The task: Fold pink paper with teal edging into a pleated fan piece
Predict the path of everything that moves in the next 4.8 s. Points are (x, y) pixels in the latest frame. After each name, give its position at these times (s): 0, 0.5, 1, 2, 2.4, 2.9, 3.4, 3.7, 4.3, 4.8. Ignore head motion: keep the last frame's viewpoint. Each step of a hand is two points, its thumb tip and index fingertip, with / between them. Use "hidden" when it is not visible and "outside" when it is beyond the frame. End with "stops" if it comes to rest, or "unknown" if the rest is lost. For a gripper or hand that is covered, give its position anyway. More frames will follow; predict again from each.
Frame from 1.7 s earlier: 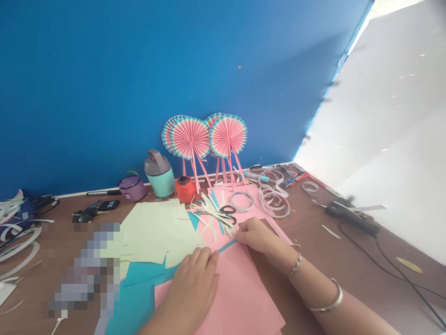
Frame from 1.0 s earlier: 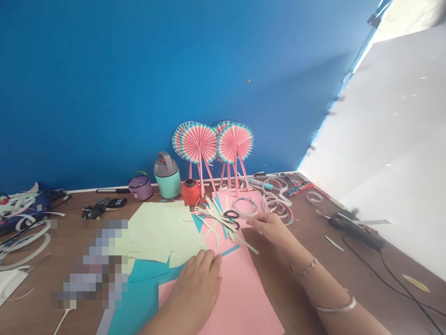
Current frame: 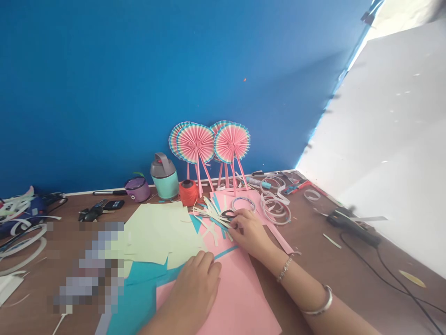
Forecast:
pink paper sheet with teal edging: (226, 296) (215, 307) stops
long pale yellow paper strip: hidden (230, 233) (209, 248) (194, 268) stops
left hand: (212, 277)/(220, 277) (205, 257)/(214, 231) (192, 260)/(196, 262) (154, 282)/(153, 290) (154, 282)/(152, 289) (154, 282)/(151, 288) (155, 281)/(154, 288) (156, 280)/(156, 287) stops
right hand: (234, 227)/(232, 230) (228, 234)/(226, 241) (230, 244)/(228, 248) (232, 257)/(223, 259) stops

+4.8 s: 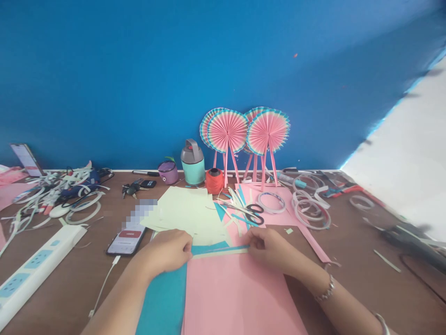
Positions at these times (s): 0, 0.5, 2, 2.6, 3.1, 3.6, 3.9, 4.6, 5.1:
pink paper sheet with teal edging: (236, 295) (236, 295) (236, 295) (236, 295) (236, 295) (241, 289) (242, 287) (239, 288) (238, 289)
long pale yellow paper strip: (220, 253) (219, 253) (221, 253) (229, 251) hidden hidden hidden hidden hidden
short pale yellow paper strip: hidden hidden hidden hidden hidden hidden hidden (272, 239) (251, 246)
thin teal paper strip: hidden hidden hidden hidden hidden (260, 246) (260, 242) (249, 210) (248, 219)
left hand: (184, 254)/(183, 261) (184, 254)/(183, 261) (186, 257)/(173, 248) (225, 241)/(232, 232) (230, 246)/(244, 236) (232, 248)/(247, 243) (247, 273)/(257, 271) unknown
right hand: (257, 252)/(245, 249) (258, 253)/(245, 247) (251, 236)/(263, 227) (254, 234)/(240, 224) (249, 237)/(236, 221) (259, 227)/(261, 235) (271, 222)/(270, 230) (267, 212)/(269, 222) (256, 240)/(267, 247)

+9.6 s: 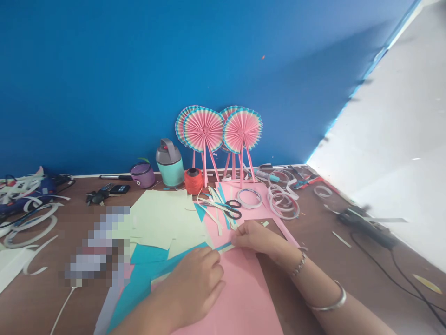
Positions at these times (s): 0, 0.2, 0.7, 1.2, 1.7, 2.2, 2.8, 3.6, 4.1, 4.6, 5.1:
left hand: (222, 280)/(215, 287) (221, 279)/(214, 289) (220, 280)/(215, 287) (223, 281)/(218, 285) (226, 284)/(220, 280) (226, 284)/(221, 281) (228, 283)/(233, 269) (227, 284)/(233, 268) (227, 285)/(231, 268) (222, 290)/(228, 271) (222, 289)/(228, 272)
right hand: (233, 243)/(245, 245) (233, 243)/(245, 245) (234, 243)/(246, 244) (235, 243)/(246, 245) (237, 244)/(242, 248) (238, 244)/(246, 247) (238, 243)/(243, 247) (241, 246)/(241, 254) (240, 243)/(237, 243) (241, 244)/(242, 246) (241, 243)/(243, 246)

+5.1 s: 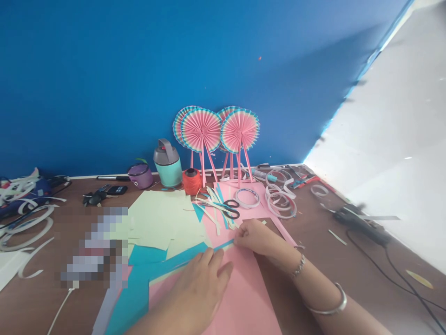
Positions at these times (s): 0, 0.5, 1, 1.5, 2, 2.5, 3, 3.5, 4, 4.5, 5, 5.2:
pink paper sheet with teal edging: (216, 292) (216, 292) (216, 292) (219, 291) (223, 289) (227, 276) (238, 279) (239, 267) (209, 218) (204, 201) (202, 213) (201, 213)
long pale yellow paper strip: hidden hidden hidden hidden hidden hidden (203, 285) (215, 288) (197, 240) (203, 223) (201, 233) (201, 233)
right hand: (239, 242)/(241, 246) (239, 242)/(242, 248) (240, 242)/(241, 246) (241, 218)/(236, 222) (240, 216)/(228, 202) (233, 252)/(240, 244) (237, 235)/(230, 224) (238, 226)/(228, 214) (224, 248)/(211, 232) (236, 218)/(231, 214) (232, 229)/(227, 220) (233, 229)/(227, 219)

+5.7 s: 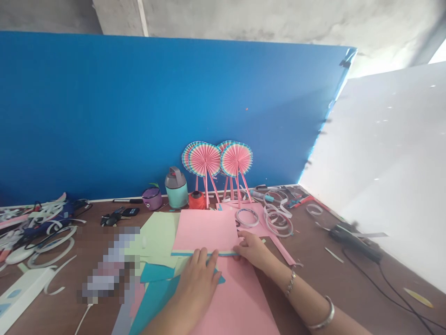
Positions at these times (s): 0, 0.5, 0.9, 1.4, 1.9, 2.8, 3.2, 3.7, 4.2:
pink paper sheet with teal edging: (206, 233) (207, 232) (206, 232) (207, 232) (218, 292) (212, 295) (220, 300) (217, 298) (223, 297)
long pale yellow paper strip: (206, 251) (206, 251) (206, 251) (206, 251) (248, 308) (254, 301) (258, 312) (264, 329) hidden
white tape roll: (280, 224) (280, 224) (280, 224) (280, 224) (280, 224) (280, 218) (277, 208) (247, 214) (225, 233)
left hand: (216, 270)/(218, 251) (214, 266)/(211, 251) (213, 268)/(215, 250) (191, 253)/(183, 262) (229, 312)/(229, 260) (244, 326)/(264, 320) outside outside/(265, 330) (228, 283)/(233, 256)
right hand: (235, 248)/(229, 239) (236, 249)/(231, 240) (235, 251)/(231, 239) (237, 249)/(230, 240) (249, 284)/(257, 286) (275, 228)/(273, 226) (271, 217)/(267, 216) (248, 224)/(244, 222) (233, 237)/(237, 243)

